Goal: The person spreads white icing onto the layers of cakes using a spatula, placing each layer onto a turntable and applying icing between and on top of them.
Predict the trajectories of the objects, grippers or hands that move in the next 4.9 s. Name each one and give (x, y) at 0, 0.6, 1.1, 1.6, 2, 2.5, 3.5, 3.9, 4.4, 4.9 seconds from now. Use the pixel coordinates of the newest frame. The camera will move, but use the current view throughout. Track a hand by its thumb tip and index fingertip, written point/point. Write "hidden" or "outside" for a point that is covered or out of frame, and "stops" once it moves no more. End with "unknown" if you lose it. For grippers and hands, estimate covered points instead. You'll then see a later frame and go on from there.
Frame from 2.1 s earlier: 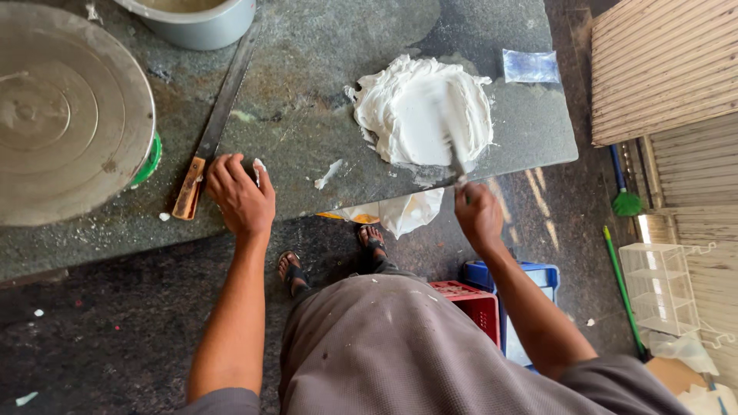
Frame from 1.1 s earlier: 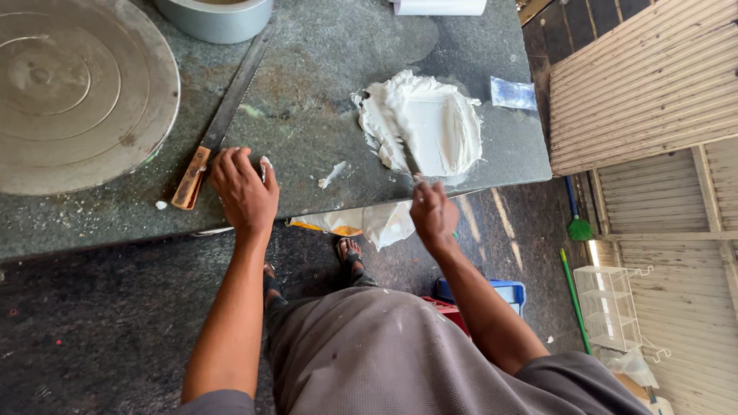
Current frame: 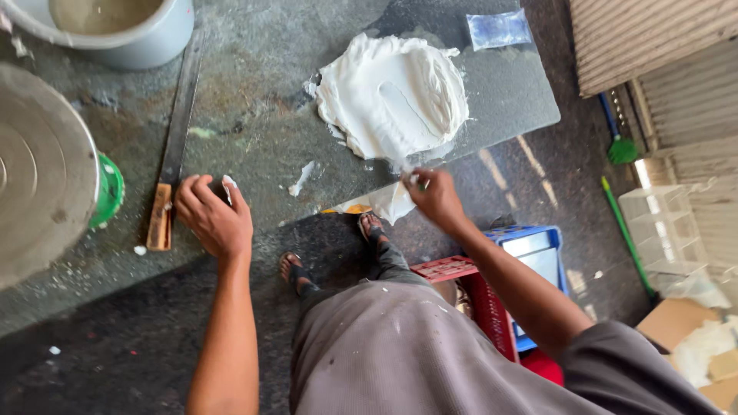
metal icing spatula with green handle: (406, 171) (478, 123) (422, 148) (438, 141) (429, 145) (481, 138) (425, 128) (482, 115) (430, 113) (477, 98)
right hand: (414, 180)/(417, 178) (482, 153)/(481, 159) (424, 164)/(429, 163) (442, 160)/(444, 161) (432, 159)/(435, 158) (504, 171)/(491, 170) (440, 155)/(431, 151) (489, 147)/(484, 143) (440, 138)/(437, 139) (488, 118)/(484, 123)

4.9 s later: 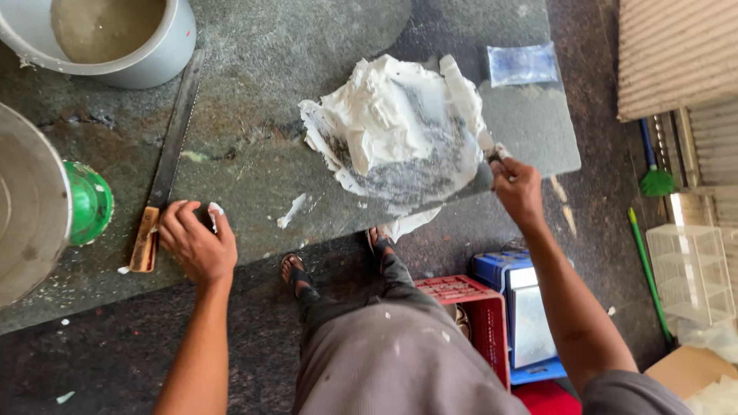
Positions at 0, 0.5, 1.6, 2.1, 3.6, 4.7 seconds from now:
metal icing spatula with green handle: (485, 141) (446, 177) (427, 132) (508, 184) (439, 182) (435, 186)
left hand: (213, 207)/(195, 205) (218, 217)/(201, 219) (220, 222)/(206, 225) (221, 219)/(204, 219) (225, 208)/(209, 210) (227, 210)/(212, 211)
right hand: (493, 165)/(490, 168) (476, 198)/(466, 189) (451, 143)/(451, 137) (551, 212)/(535, 205) (438, 198)/(446, 200) (440, 200)/(439, 202)

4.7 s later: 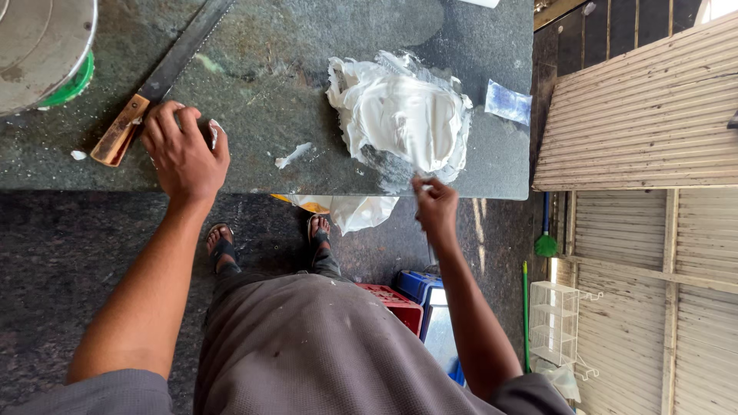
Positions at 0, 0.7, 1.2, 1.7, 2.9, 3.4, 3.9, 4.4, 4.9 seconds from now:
metal icing spatula with green handle: (416, 173) (407, 165) (409, 171) (397, 172) (384, 163) (458, 176) (417, 158) (407, 164) (444, 173)
left hand: (209, 126)/(192, 120) (207, 112)/(186, 105) (205, 118)/(187, 111) (201, 101)/(183, 96) (192, 96)/(172, 87) (185, 97)/(167, 89) (184, 94)/(166, 89) (183, 97)/(163, 88) (178, 92)/(157, 82)
right hand: (418, 186)/(415, 189) (406, 179)/(400, 186) (408, 185)/(408, 188) (400, 192)/(401, 193) (390, 186)/(387, 180) (451, 198)/(449, 200) (417, 173)/(413, 176) (404, 184)/(408, 179) (454, 197)/(453, 188)

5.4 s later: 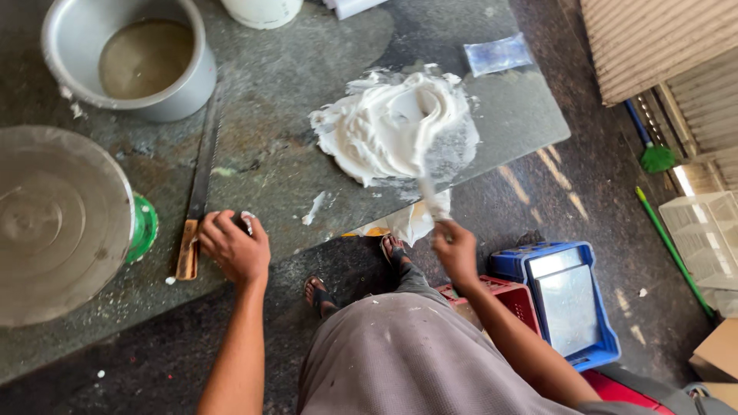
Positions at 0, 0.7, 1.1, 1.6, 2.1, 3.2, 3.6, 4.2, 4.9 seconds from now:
metal icing spatula with green handle: (430, 198) (429, 153) (424, 151) (377, 186) (420, 164) (448, 168) (443, 175) (408, 190) (457, 178)
left hand: (244, 215)/(230, 215) (243, 209)/(228, 210) (244, 211)/(229, 210) (247, 213)/(231, 212) (246, 213)/(230, 212) (246, 210)/(229, 210) (248, 216)/(229, 215) (245, 213)/(229, 213) (258, 221)/(243, 223)
right hand: (436, 229)/(433, 224) (446, 182)/(442, 174) (439, 174)/(433, 170) (386, 207)/(386, 208) (428, 187)/(423, 180) (447, 180)/(449, 179) (445, 191)/(452, 187) (422, 197)/(421, 199) (457, 187)/(468, 188)

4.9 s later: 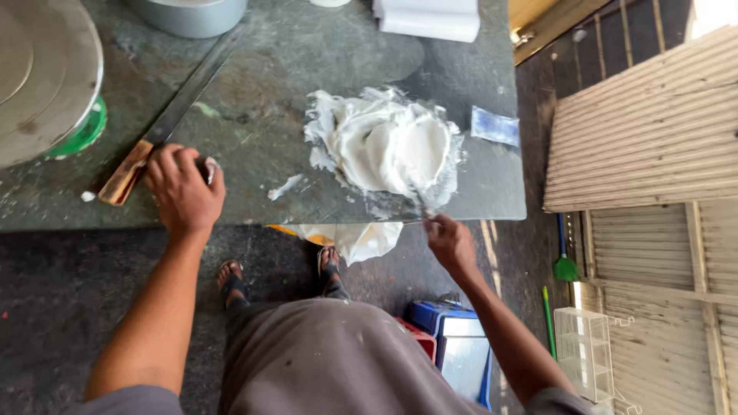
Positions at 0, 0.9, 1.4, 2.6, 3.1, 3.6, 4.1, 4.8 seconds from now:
metal icing spatula with green handle: (422, 205) (415, 196) (417, 223) (390, 183) (347, 215) (469, 214) (380, 207) (351, 191)
left hand: (210, 163)/(192, 158) (204, 157)/(188, 151) (207, 158)/(190, 153) (205, 166)/(188, 160) (199, 165)/(182, 158) (204, 163)/(187, 158) (194, 169)/(182, 168) (196, 162)/(177, 159)
right hand: (419, 213)/(428, 218) (420, 213)/(422, 213) (415, 260)/(409, 255) (388, 189)/(385, 190) (359, 240)/(355, 225) (477, 235)/(480, 224) (389, 237)/(387, 234) (357, 218)/(357, 217)

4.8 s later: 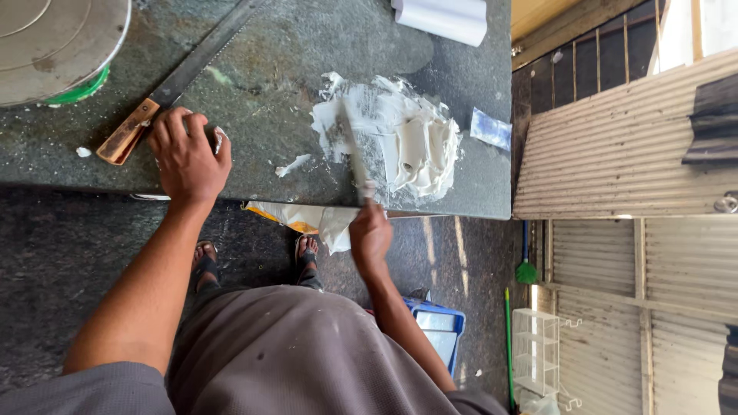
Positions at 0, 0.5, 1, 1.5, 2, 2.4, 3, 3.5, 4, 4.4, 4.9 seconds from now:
metal icing spatula with green handle: (362, 179) (387, 177) (363, 188) (408, 194) (463, 203) (388, 198) (435, 209) (372, 192) (438, 185) (392, 191) (343, 188)
left hand: (217, 131)/(199, 125) (223, 139)/(205, 130) (223, 142)/(206, 135) (217, 131)/(200, 121) (211, 132)/(200, 126) (210, 125)/(196, 119) (218, 128)/(200, 120) (209, 123)/(191, 113) (212, 119)/(193, 109) (210, 125)/(192, 117) outside
right hand: (366, 206)/(365, 205) (386, 199)/(389, 189) (374, 204)/(374, 204) (410, 232)/(409, 227) (458, 228)/(454, 237) (392, 218)/(392, 219) (438, 232)/(434, 231) (381, 208)/(376, 200) (442, 206)/(448, 199) (388, 220)/(388, 224) (347, 230)/(354, 214)

